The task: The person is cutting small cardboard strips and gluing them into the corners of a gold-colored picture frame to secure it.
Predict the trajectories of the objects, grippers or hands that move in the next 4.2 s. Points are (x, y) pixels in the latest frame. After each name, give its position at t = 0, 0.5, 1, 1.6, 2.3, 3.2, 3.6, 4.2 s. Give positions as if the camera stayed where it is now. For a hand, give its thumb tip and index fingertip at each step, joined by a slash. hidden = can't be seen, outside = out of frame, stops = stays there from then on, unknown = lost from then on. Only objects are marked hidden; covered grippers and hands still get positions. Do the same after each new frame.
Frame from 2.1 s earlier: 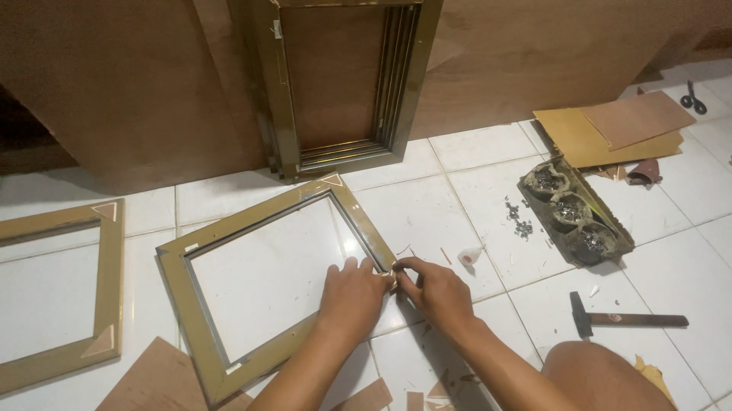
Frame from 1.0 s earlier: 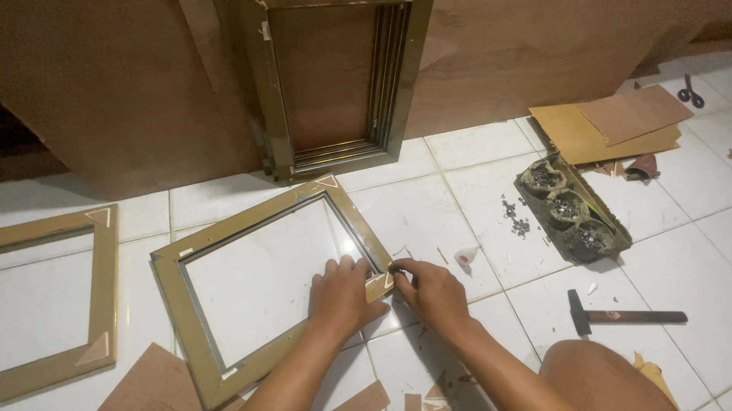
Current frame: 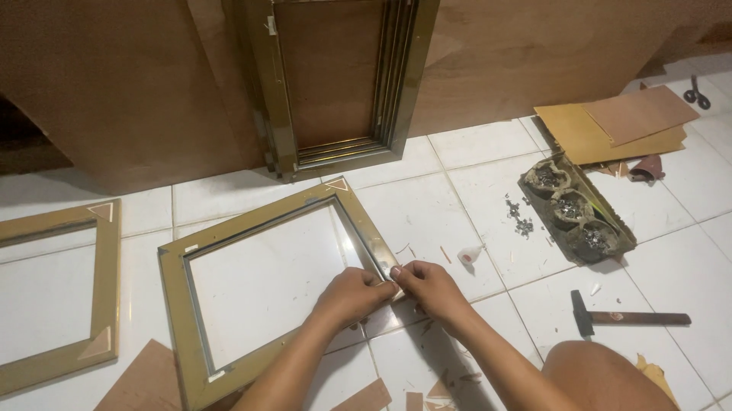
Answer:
gold picture frame: (278, 290) (278, 289) (274, 290) (273, 289) (262, 288) stops
small white glue bottle: (468, 256) (468, 256) (468, 256) (468, 256) (468, 256) (416, 292) (412, 291) (409, 293)
small cardboard triangle: (395, 289) (395, 289) (394, 286) (393, 290) (388, 276) (383, 279) stops
left hand: (396, 288)/(380, 303) (392, 287)/(380, 301) (393, 282)/(376, 295) (393, 280)/(377, 307) (384, 276)/(369, 299) (376, 277)/(370, 299) stops
right hand: (393, 270)/(398, 287) (396, 269)/(399, 284) (398, 274)/(396, 283) (400, 271)/(400, 286) (466, 274)/(494, 269) (402, 304)/(407, 300) (398, 304)/(405, 310) (395, 303)/(406, 315)

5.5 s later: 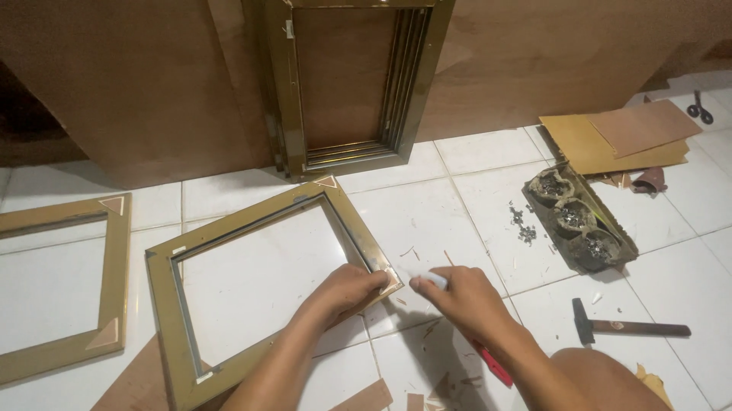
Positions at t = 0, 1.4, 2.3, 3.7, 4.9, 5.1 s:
gold picture frame: (269, 287) (287, 275) (284, 282) (274, 289) (283, 286) (283, 286)
small white glue bottle: (431, 280) (447, 256) stops
small cardboard triangle: (391, 282) (407, 286) (399, 290) (397, 280) (400, 290) (399, 291)
left hand: (384, 280)/(374, 303) (405, 285)/(388, 309) (404, 284)/(380, 302) (388, 285)/(392, 302) (394, 291)/(387, 306) (395, 292)/(387, 307)
right hand: (414, 283)/(425, 295) (406, 251)/(411, 252) (395, 265)/(399, 282) (385, 304)/(384, 277) (405, 275)/(393, 280) (404, 275)/(394, 282)

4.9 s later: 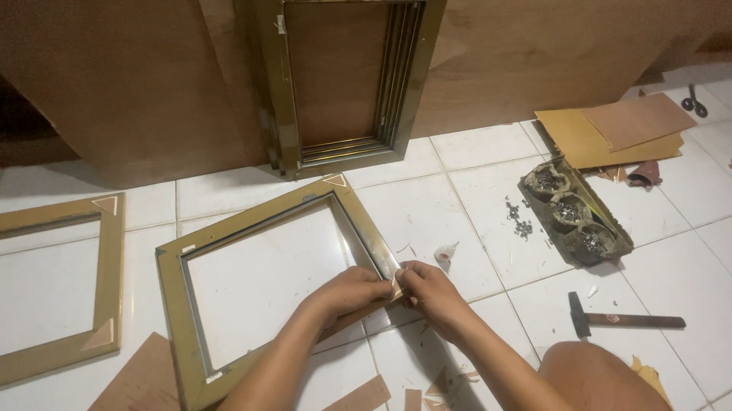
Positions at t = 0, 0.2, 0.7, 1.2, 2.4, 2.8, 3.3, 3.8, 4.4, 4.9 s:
right hand: (403, 274)/(390, 278) (401, 273)/(391, 281) (402, 274)/(390, 280) (400, 274)/(389, 279) (397, 272)/(387, 278) (396, 275)/(389, 280) (419, 258)/(401, 276) (391, 273)/(392, 284) (392, 274)/(391, 283) (396, 277)/(399, 282)

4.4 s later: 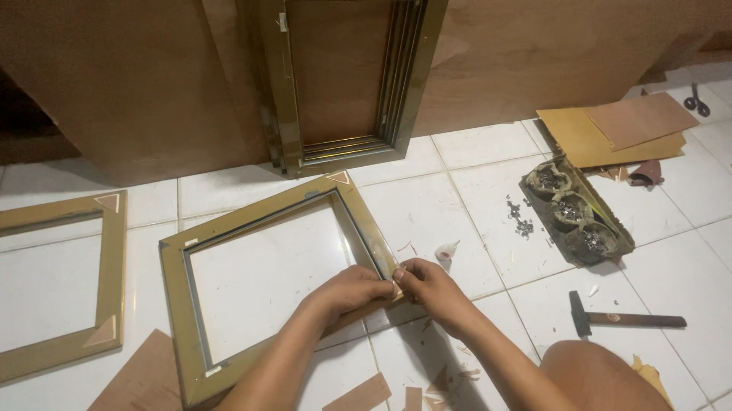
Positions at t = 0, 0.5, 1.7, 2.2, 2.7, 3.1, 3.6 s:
left hand: (406, 290)/(375, 302) (402, 291)/(378, 303) (397, 296)/(384, 305) (394, 298)/(382, 303) (395, 300)/(380, 304) (396, 299)/(381, 303) (388, 292)/(384, 300)
right hand: (392, 271)/(391, 281) (397, 275)/(399, 280) (396, 271)/(395, 280) (393, 272)/(394, 280) (392, 271)/(390, 283) (390, 269)/(388, 282) (408, 261)/(403, 289)

